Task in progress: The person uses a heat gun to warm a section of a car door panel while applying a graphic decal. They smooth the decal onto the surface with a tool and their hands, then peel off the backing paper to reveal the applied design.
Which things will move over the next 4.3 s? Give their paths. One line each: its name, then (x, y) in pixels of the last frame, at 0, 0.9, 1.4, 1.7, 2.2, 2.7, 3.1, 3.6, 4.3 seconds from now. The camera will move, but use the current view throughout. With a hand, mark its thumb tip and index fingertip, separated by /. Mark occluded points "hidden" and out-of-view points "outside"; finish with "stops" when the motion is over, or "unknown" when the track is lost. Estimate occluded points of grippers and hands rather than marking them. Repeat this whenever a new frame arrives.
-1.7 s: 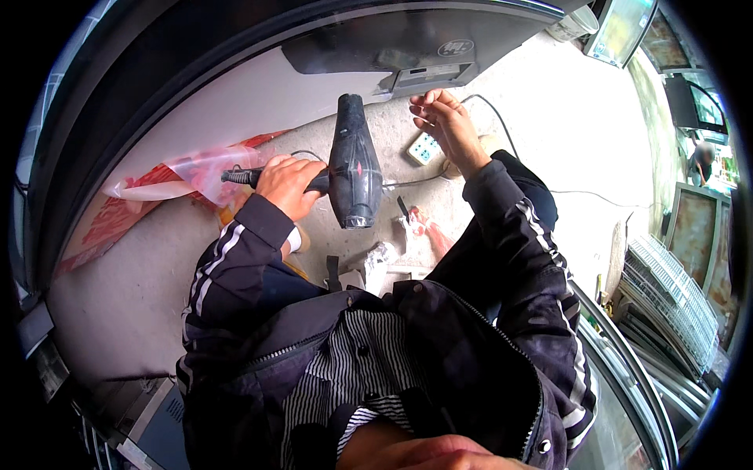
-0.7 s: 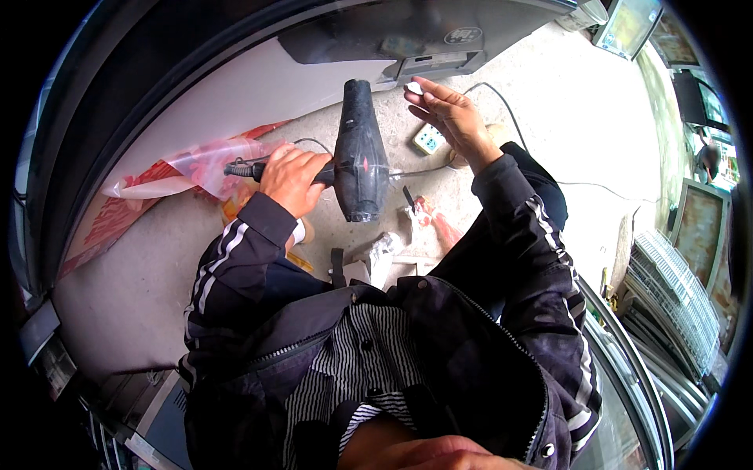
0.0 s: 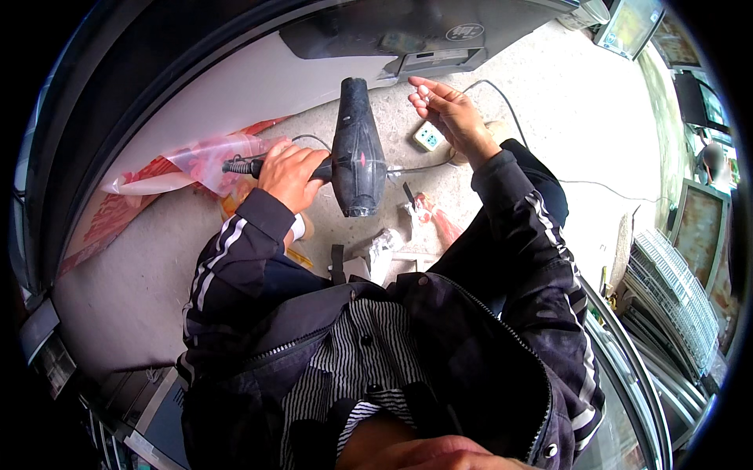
black hair dryer: (356, 157) (353, 156) (355, 156) (349, 157) (342, 152) (358, 143) (361, 144) (299, 175) (277, 183)
left hand: (319, 180)/(326, 154) (318, 179)/(326, 154) (320, 177)/(328, 152) (316, 179)/(322, 154) (317, 172)/(322, 148) (329, 158)/(335, 140) (333, 157)/(338, 139) (274, 194)/(273, 164) (266, 191)/(259, 166)
right hand: (423, 89)/(410, 82) (408, 157)/(403, 151) (394, 160)/(389, 132) (391, 145)/(401, 123) (385, 160)/(385, 140) (392, 164)/(393, 144) (401, 160)/(399, 139) (343, 156)/(351, 121) (293, 183)/(296, 151)

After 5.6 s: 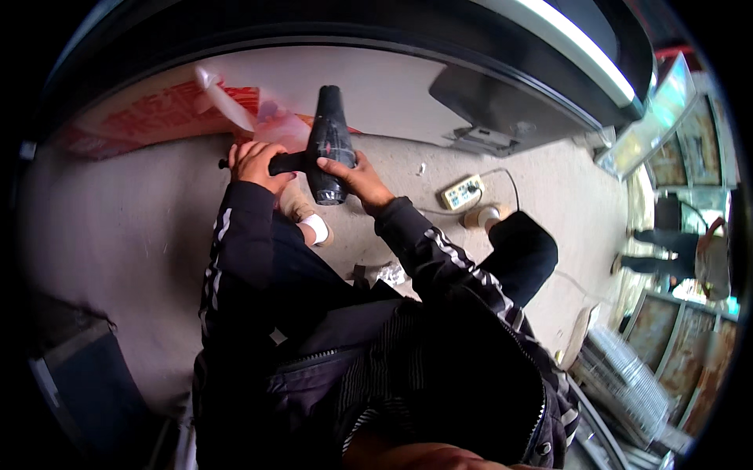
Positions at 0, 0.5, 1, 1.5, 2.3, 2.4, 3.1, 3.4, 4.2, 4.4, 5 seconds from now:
black hair dryer: (328, 152) (344, 158) (337, 155) (253, 181) (243, 194) (243, 194) hidden hidden hidden hidden hidden
left hand: (288, 174)/(281, 151) (292, 174)/(288, 152) (290, 172)/(292, 143) (236, 214)/(235, 200) (231, 131)/(233, 126) (280, 92)/(281, 88) (447, 132)/(444, 130) (451, 128)/(446, 125) (457, 124)/(453, 123) (457, 124)/(454, 124) (453, 125)/(448, 125)
right hand: (324, 162)/(340, 153) (327, 168)/(347, 160) (330, 160)/(336, 149) (400, 177)/(395, 178) (431, 171)/(428, 172) (457, 158)/(449, 160) (452, 130)/(458, 130) (457, 126)/(461, 129) (459, 127)/(460, 128) (458, 126)/(460, 130) (458, 131)/(456, 135)

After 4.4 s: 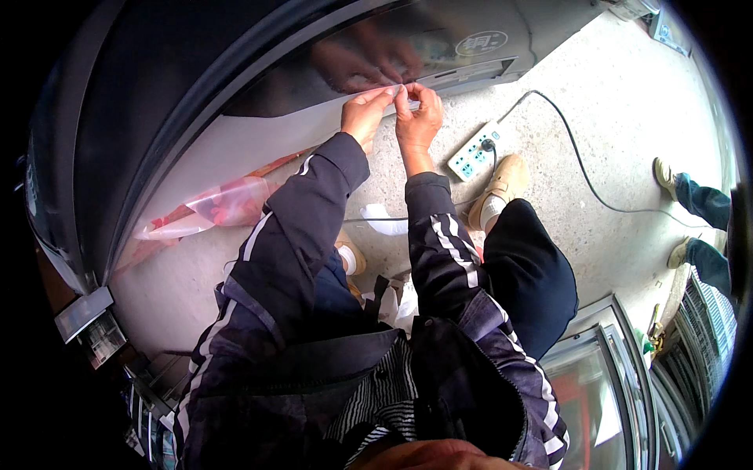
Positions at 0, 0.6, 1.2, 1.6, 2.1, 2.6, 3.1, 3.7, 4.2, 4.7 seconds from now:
left hand: (392, 89)/(396, 87) (396, 90)/(394, 89) (394, 93)/(395, 94) (394, 88)/(394, 90) (388, 98)/(389, 99) (384, 106)/(384, 109) (388, 103)/(381, 111) (385, 95)/(379, 109) (379, 105)/(375, 112) (397, 104)/(383, 117)
right hand: (400, 89)/(408, 91) (402, 97)/(407, 101) (397, 89)/(394, 95) (394, 90)/(398, 97) (391, 97)/(395, 103) (383, 106)/(390, 116) (391, 90)/(381, 98) (385, 97)/(381, 100) (380, 105)/(376, 106) (398, 131)/(388, 118)

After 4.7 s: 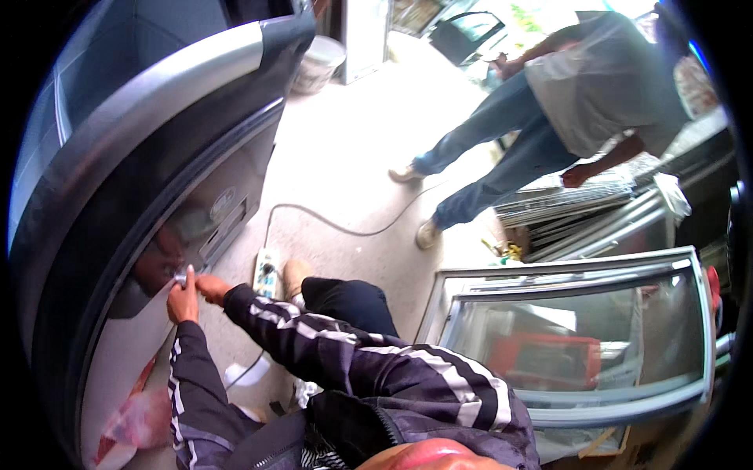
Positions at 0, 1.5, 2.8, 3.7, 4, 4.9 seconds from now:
large piece of white backing film: (159, 308) (157, 285) (159, 283) (160, 287) (159, 283) (142, 299)
left hand: (190, 268)/(186, 286) (181, 279)/(178, 289) (151, 334)/(156, 319) (158, 287)/(153, 289) (172, 284)/(162, 286) (163, 310)/(154, 310)
right hand: (200, 294)/(189, 288) (184, 287)/(185, 293) (183, 279)/(193, 258) (175, 287)/(181, 284) (173, 289)/(183, 289) (171, 331)/(175, 330)

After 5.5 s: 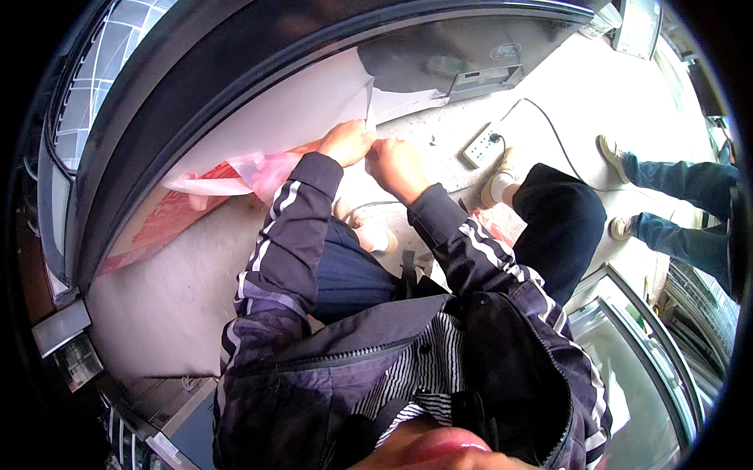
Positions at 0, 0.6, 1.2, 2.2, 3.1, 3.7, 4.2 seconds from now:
large piece of white backing film: (367, 101) (361, 122) (363, 154) (440, 143) (397, 124) (410, 130) hidden
left hand: (367, 133)/(360, 135) (364, 146)/(360, 148) (347, 75)/(364, 74) (411, 172)/(414, 170) (379, 96)/(395, 103) (420, 105)/(420, 113) (430, 100)/(421, 105)
right hand: (369, 152)/(375, 156) (360, 176)/(365, 177) (376, 221)/(389, 225) (472, 127)/(448, 119) (395, 137)/(393, 128) (444, 96)/(433, 104) (426, 109)/(421, 112)

